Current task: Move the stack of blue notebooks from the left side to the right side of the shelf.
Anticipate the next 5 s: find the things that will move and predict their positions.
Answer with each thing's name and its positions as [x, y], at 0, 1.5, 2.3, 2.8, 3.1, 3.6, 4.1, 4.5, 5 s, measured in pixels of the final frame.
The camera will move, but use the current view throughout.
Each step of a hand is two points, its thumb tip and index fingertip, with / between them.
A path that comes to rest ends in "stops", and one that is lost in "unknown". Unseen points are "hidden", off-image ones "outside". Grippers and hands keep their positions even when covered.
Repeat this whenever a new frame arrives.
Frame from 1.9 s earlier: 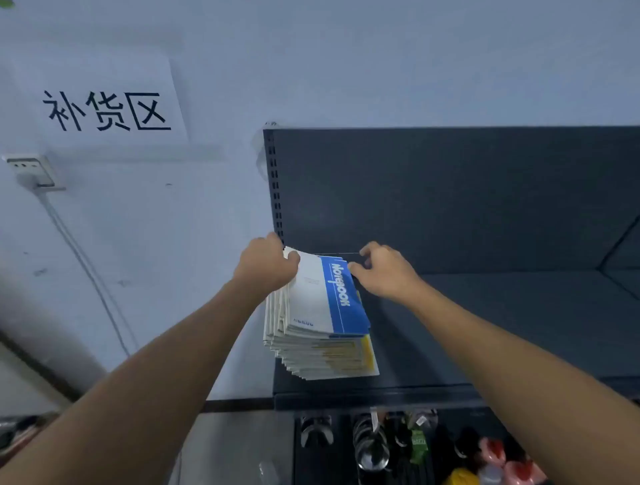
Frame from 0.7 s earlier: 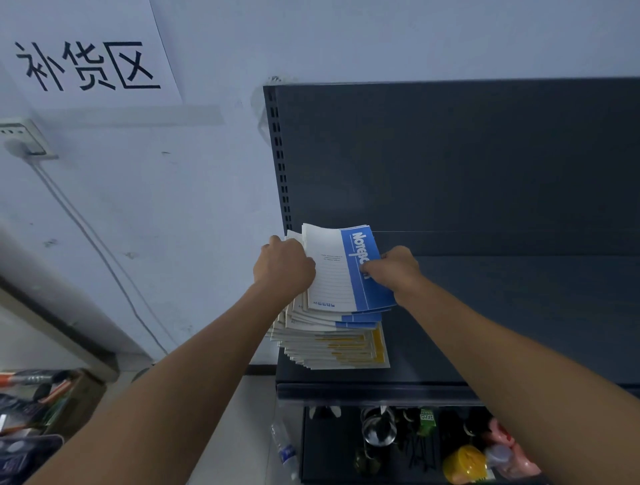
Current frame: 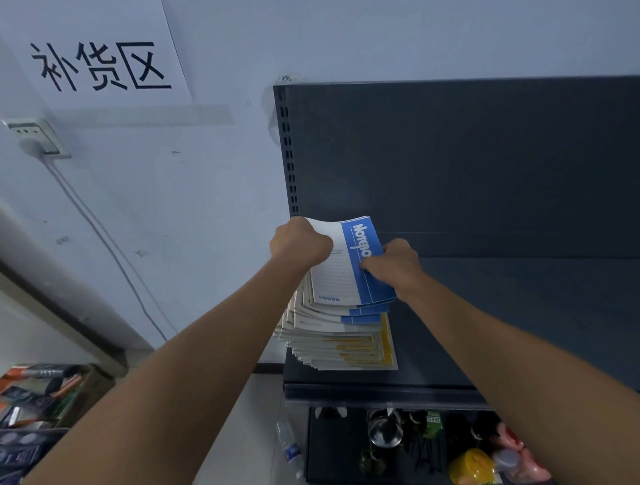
stack of blue notebooks: [346, 263] [355, 245] [563, 324] outside outside outside outside outside outside
left hand: [318, 240]/[313, 241] [325, 231]/[317, 233] [541, 289]/[515, 263] outside outside outside outside outside outside
right hand: [362, 260]/[376, 259] [379, 248]/[379, 240] [615, 310]/[627, 329] outside outside outside outside outside outside

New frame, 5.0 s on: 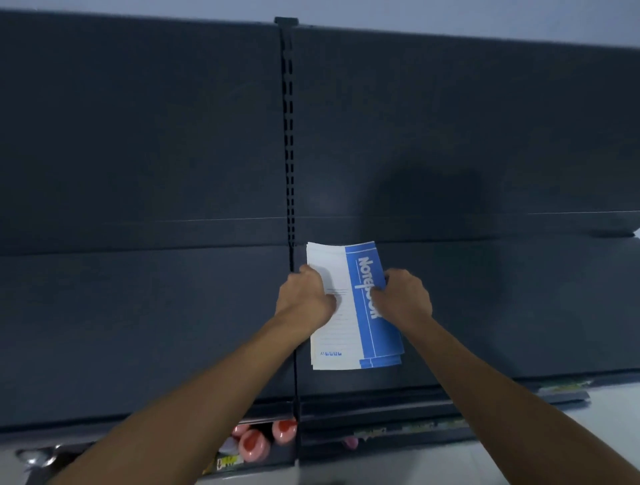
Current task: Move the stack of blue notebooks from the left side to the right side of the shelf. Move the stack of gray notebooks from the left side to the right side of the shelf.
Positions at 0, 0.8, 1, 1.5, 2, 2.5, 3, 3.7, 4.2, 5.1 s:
left hand: [333, 294]/[308, 279] [309, 283]/[296, 273] [256, 284]/[243, 268] outside outside outside outside outside outside outside
right hand: [377, 287]/[379, 288] [355, 265]/[366, 258] [295, 265]/[302, 258] [30, 313]/[44, 298] outside outside outside outside outside outside

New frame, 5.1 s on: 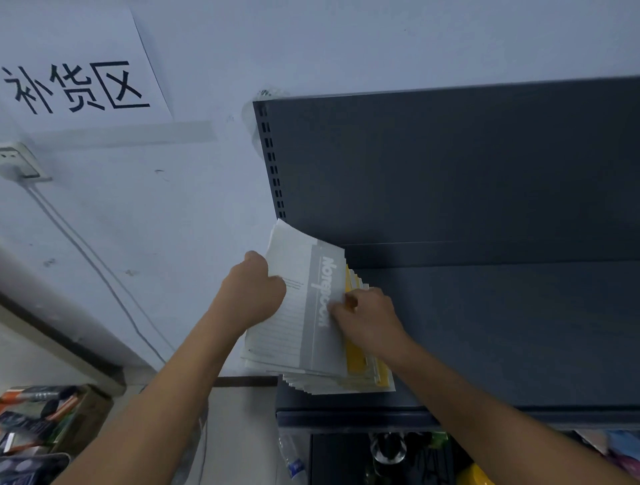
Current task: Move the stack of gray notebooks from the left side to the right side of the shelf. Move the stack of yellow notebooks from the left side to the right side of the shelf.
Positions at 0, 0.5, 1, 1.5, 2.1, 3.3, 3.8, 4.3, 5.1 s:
stack of gray notebooks: [299, 302] [398, 310] [622, 342] outside outside outside outside outside outside
left hand: [271, 277]/[265, 275] [376, 276]/[361, 277] [586, 300]/[567, 288] outside outside outside outside outside outside
right hand: [329, 301]/[340, 316] [431, 296]/[438, 312] outside outside outside outside outside outside outside

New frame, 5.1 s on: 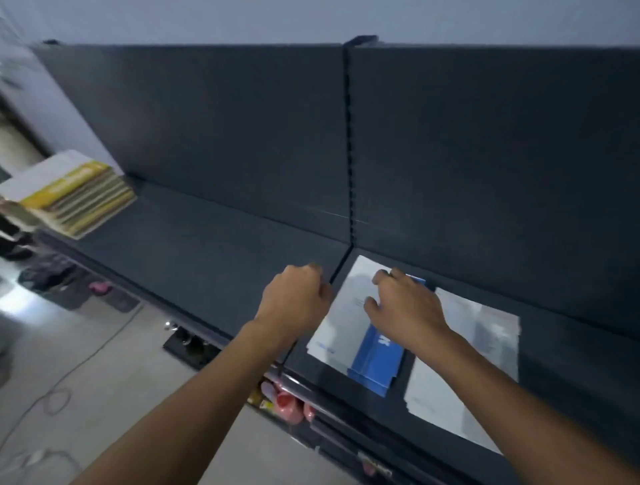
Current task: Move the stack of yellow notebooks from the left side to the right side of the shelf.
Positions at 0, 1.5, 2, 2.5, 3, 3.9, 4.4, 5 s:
stack of yellow notebooks: [52, 179] [52, 179] [52, 179] [52, 179] [47, 182] [30, 189] [35, 186] [71, 194]
left hand: [321, 282]/[317, 288] outside [1, 163]/[12, 166] [26, 159]/[32, 154] [33, 163]/[27, 165] [21, 169]/[7, 169] [23, 162]/[20, 161] [66, 168]/[70, 174]
right hand: [370, 290]/[377, 281] [11, 204]/[20, 201] [42, 176]/[49, 180] [52, 181]/[68, 181] [53, 182]/[68, 191] [44, 188]/[47, 195] [42, 185]/[60, 190] [73, 186]/[77, 191]

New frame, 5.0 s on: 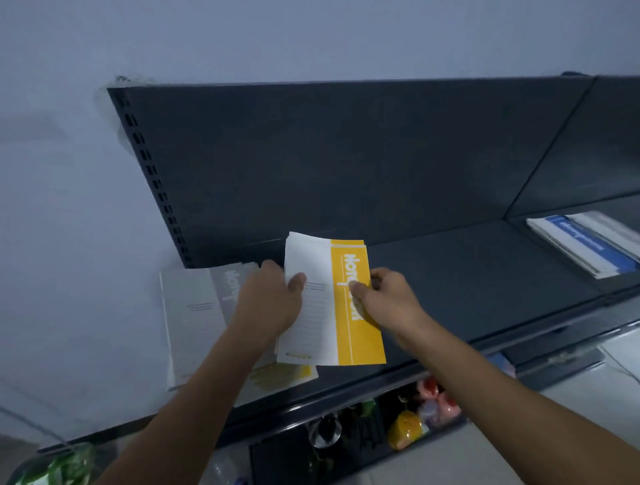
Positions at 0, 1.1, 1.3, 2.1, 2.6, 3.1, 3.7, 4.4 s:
stack of yellow notebooks: [330, 301] [622, 285] outside outside outside outside outside outside
left hand: [301, 270]/[284, 281] [592, 256]/[576, 254] [629, 248]/[610, 243] outside outside outside outside outside/[636, 206]
right hand: [350, 281]/[354, 286] [639, 274]/outside outside outside outside outside outside outside/[636, 198]

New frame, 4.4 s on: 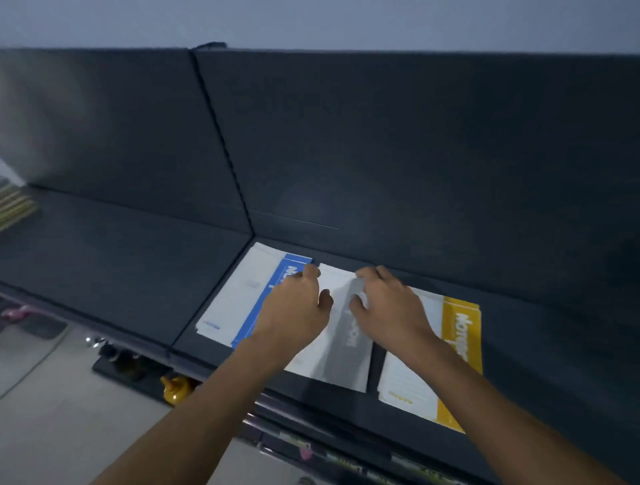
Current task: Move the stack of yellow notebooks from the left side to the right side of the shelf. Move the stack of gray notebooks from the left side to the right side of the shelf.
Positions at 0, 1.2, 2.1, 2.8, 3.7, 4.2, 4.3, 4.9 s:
left hand: [325, 285]/[315, 273] outside outside outside outside outside outside outside
right hand: [355, 288]/[358, 268] outside outside outside outside outside outside outside

